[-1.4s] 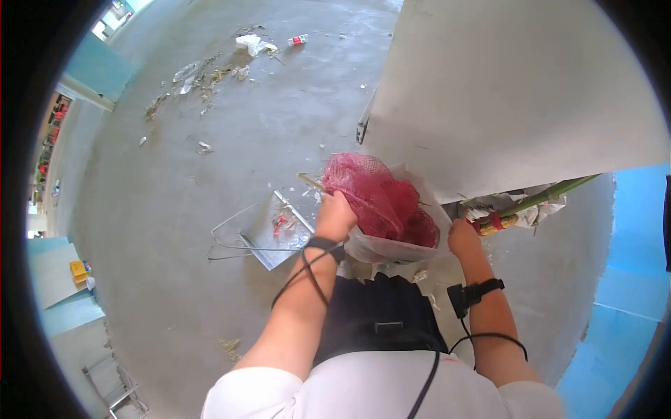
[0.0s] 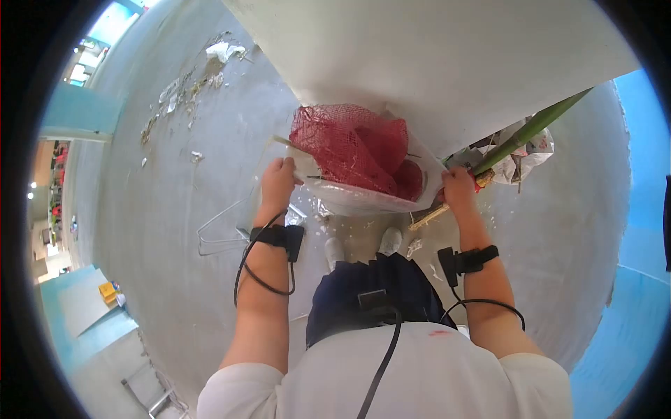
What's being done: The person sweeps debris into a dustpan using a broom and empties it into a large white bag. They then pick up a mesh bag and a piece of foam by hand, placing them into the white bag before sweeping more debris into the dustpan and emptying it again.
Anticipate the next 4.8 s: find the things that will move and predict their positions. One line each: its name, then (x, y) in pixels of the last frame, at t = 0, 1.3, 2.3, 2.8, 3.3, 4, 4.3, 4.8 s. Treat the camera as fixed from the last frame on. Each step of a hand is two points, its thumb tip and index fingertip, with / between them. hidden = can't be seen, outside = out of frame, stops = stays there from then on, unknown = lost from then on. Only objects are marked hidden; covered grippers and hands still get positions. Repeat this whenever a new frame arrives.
large white woven sack: (365, 178) (382, 187) stops
bamboo-handled straw broom: (508, 147) (517, 189) (385, 283) outside outside (189, 383) (160, 338) (138, 260)
left hand: (290, 159)/(295, 169) outside outside outside outside outside outside/(141, 417) (93, 334)/(92, 333)
right hand: (444, 173)/(445, 179) (500, 241)/(502, 239) (380, 407)/(378, 406) outside outside (173, 405)/(170, 406) (137, 358)/(134, 359) (112, 273)/(108, 272)

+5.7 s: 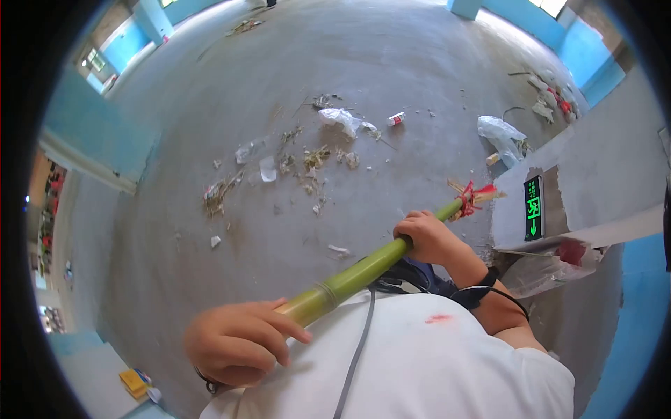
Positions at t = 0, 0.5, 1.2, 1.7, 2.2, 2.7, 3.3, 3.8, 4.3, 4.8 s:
bamboo-handled straw broom: (398, 247) (467, 95) (456, 23) (483, 43) (487, 61) (466, 71) (470, 52) (454, 55) (411, 77) (350, 74)
small bottle with red label: (396, 119) (396, 119) (396, 119) (396, 119) (396, 119) (396, 119) (448, 37) (313, 185) stops
straw and paper debris: (313, 159) (313, 159) (313, 159) (313, 159) (313, 159) (313, 159) (346, 127) (336, 132) (336, 132) (329, 96)
left hand: (270, 367)/(268, 373) (441, 83)/(445, 71) (432, 4)/(440, 4) (470, 27)/(473, 30) (487, 54)/(485, 53) (475, 48)/(472, 48) (548, 41)/(541, 39) (450, 30)/(446, 32) (395, 46)/(394, 49) (367, 15)/(350, 27)
right hand: (407, 245)/(401, 239) (454, 124)/(453, 117) (456, 42)/(454, 38) (481, 57)/(480, 54) (484, 73)/(480, 71) (457, 94)/(454, 94) (456, 80)/(454, 77) (455, 80)/(450, 79) (416, 109)/(411, 107) (346, 106)/(340, 103)

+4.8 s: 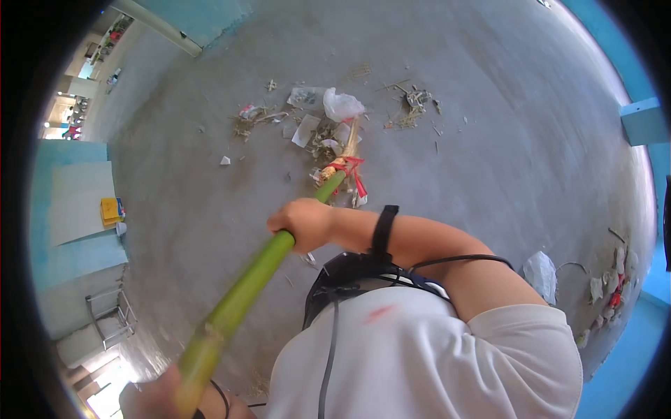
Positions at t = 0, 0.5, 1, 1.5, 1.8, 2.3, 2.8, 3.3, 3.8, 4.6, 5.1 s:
bamboo-handled straw broom: (285, 239) (436, 109) (379, 60) (363, 34) (411, 37) outside (330, 6) (342, 36) (385, 143) (434, 294) (463, 401)
crumpled white and pink plastic bag: (342, 105) (342, 105) (342, 105) (285, 13) (278, 38) (282, 144) stops
small bottle with red label: (322, 174) (322, 174) (322, 174) (322, 174) (322, 174) (322, 174) (322, 174) (322, 174) (322, 174) (322, 174) (419, 409)
clear plastic wrapper: (306, 97) (306, 97) (306, 97) (311, 4) (314, 135) stops
straw and paper debris: (327, 155) (364, 52) (369, 17) (324, 23) (326, 14) (329, 2) (337, 169) (337, 169) (337, 169) (370, 289) (404, 414)
left hand: outside/(151, 395) (374, 115)/(370, 112) (335, 1)/(328, 12) (261, 34)/(262, 39) (361, 19)/(363, 19) outside (453, 128)/(448, 145) (435, 204)/(426, 217) (460, 52)/(414, 42) (500, 401)/(490, 380) outside
right hand: (286, 246)/(281, 236) (438, 132)/(431, 126) (374, 106)/(359, 109) (379, 68)/(365, 68) (427, 64)/(419, 62) (355, 31)/(347, 32) (343, 22)/(335, 19) (351, 47)/(339, 43) (385, 139)/(378, 146) (431, 254)/(423, 260) (456, 356)/(452, 364)

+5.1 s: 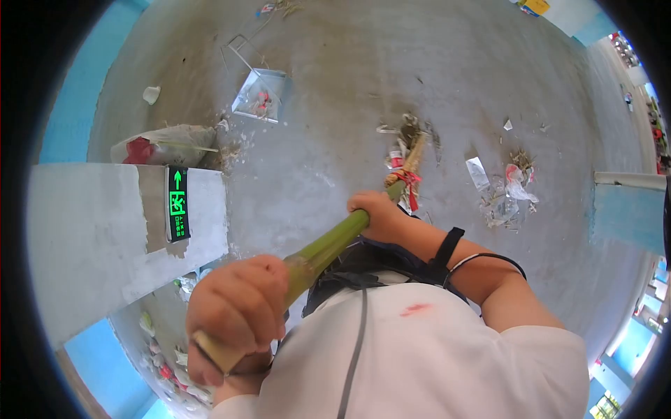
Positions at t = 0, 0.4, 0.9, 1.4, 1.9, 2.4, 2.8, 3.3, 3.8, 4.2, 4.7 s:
bamboo-handled straw broom: (356, 221) (424, 185) (581, 198) (602, 178) (623, 187) (586, 211) (571, 287) (584, 254) (597, 171) (594, 141) (608, 164)
crumpled white and pink plastic bag: (518, 184) (518, 184) (518, 184) (614, 162) (619, 142) (426, 114) stops
small bottle with red label: (396, 158) (373, 143) stops
small red and white carton: (545, 166) (545, 166) (545, 166) (623, 162) (622, 132) (413, 75) stops
clear plastic wrapper: (503, 209) (503, 209) (503, 209) (540, 196) (519, 192) (519, 192) (519, 211) (406, 142) stops
straw and paper debris: (409, 136) (390, 116) (390, 116) (390, 116) (619, 142) (385, 113) (385, 113) (385, 113) (385, 113) (385, 113) (573, 105)
left hand: (215, 394)/(245, 354) (160, 358)/(180, 332) (595, 190)/(591, 189) (640, 198)/(641, 192) unknown
right hand: (358, 223)/(354, 214) (412, 204)/(403, 189) (557, 207)/(558, 201) (572, 185)/(568, 177) (591, 194)/(592, 186) (559, 218)/(560, 211) (531, 269)/(535, 264) (547, 246)/(548, 237) (578, 182)/(575, 176) (571, 148)/(569, 141) (592, 169)/(588, 164)

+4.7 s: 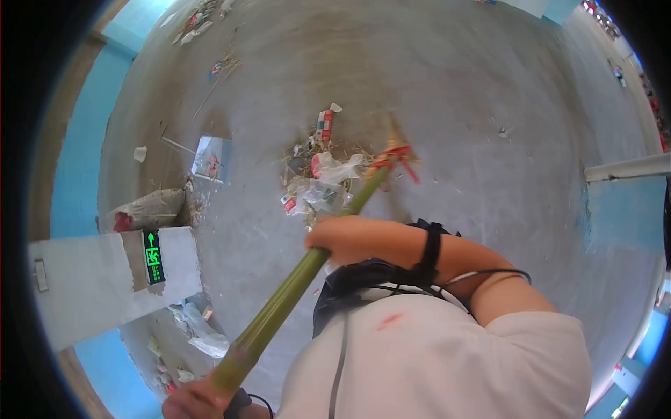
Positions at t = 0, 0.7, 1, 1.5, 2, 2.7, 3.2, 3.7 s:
bamboo-handled straw broom: (317, 256) (201, 293) (185, 281) (213, 229) (181, 308) (274, 391) outside (192, 230)
crumpled white and pink plastic bag: (335, 168) (227, 222) (208, 233) (247, 189) (261, 148) stops
straw and paper debris: (305, 168) (213, 225) (199, 230) (186, 192) (259, 154) stops
left hand: (228, 404)/(211, 399) (158, 358)/(156, 362) (152, 365)/(151, 368) (173, 302)/(167, 306) outside outside outside outside
right hand: (335, 253)/(316, 250) (239, 281)/(232, 282) (229, 265)/(216, 265) (251, 225)/(245, 229) (206, 297)/(206, 309) (296, 357)/(296, 359) (261, 399)/(257, 398) (193, 238)/(194, 234)

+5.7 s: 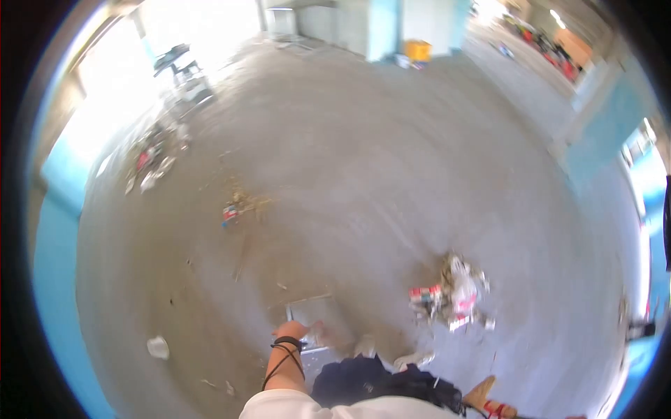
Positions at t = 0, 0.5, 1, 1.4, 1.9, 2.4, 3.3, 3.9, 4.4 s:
bamboo-handled straw broom: hidden outside outside outside outside (574, 363) hidden hidden hidden
metal dustpan with wire handle: hidden (320, 301) (374, 286) (398, 280) (425, 283) stops
small bottle with red label: (470, 303) (470, 303) (470, 303) (470, 303) (470, 303) (470, 303) (528, 324) (519, 339) (519, 339)
straw and paper debris: (446, 297) (446, 297) (446, 297) (446, 297) (446, 297) (446, 297) (578, 343) hidden (646, 337)

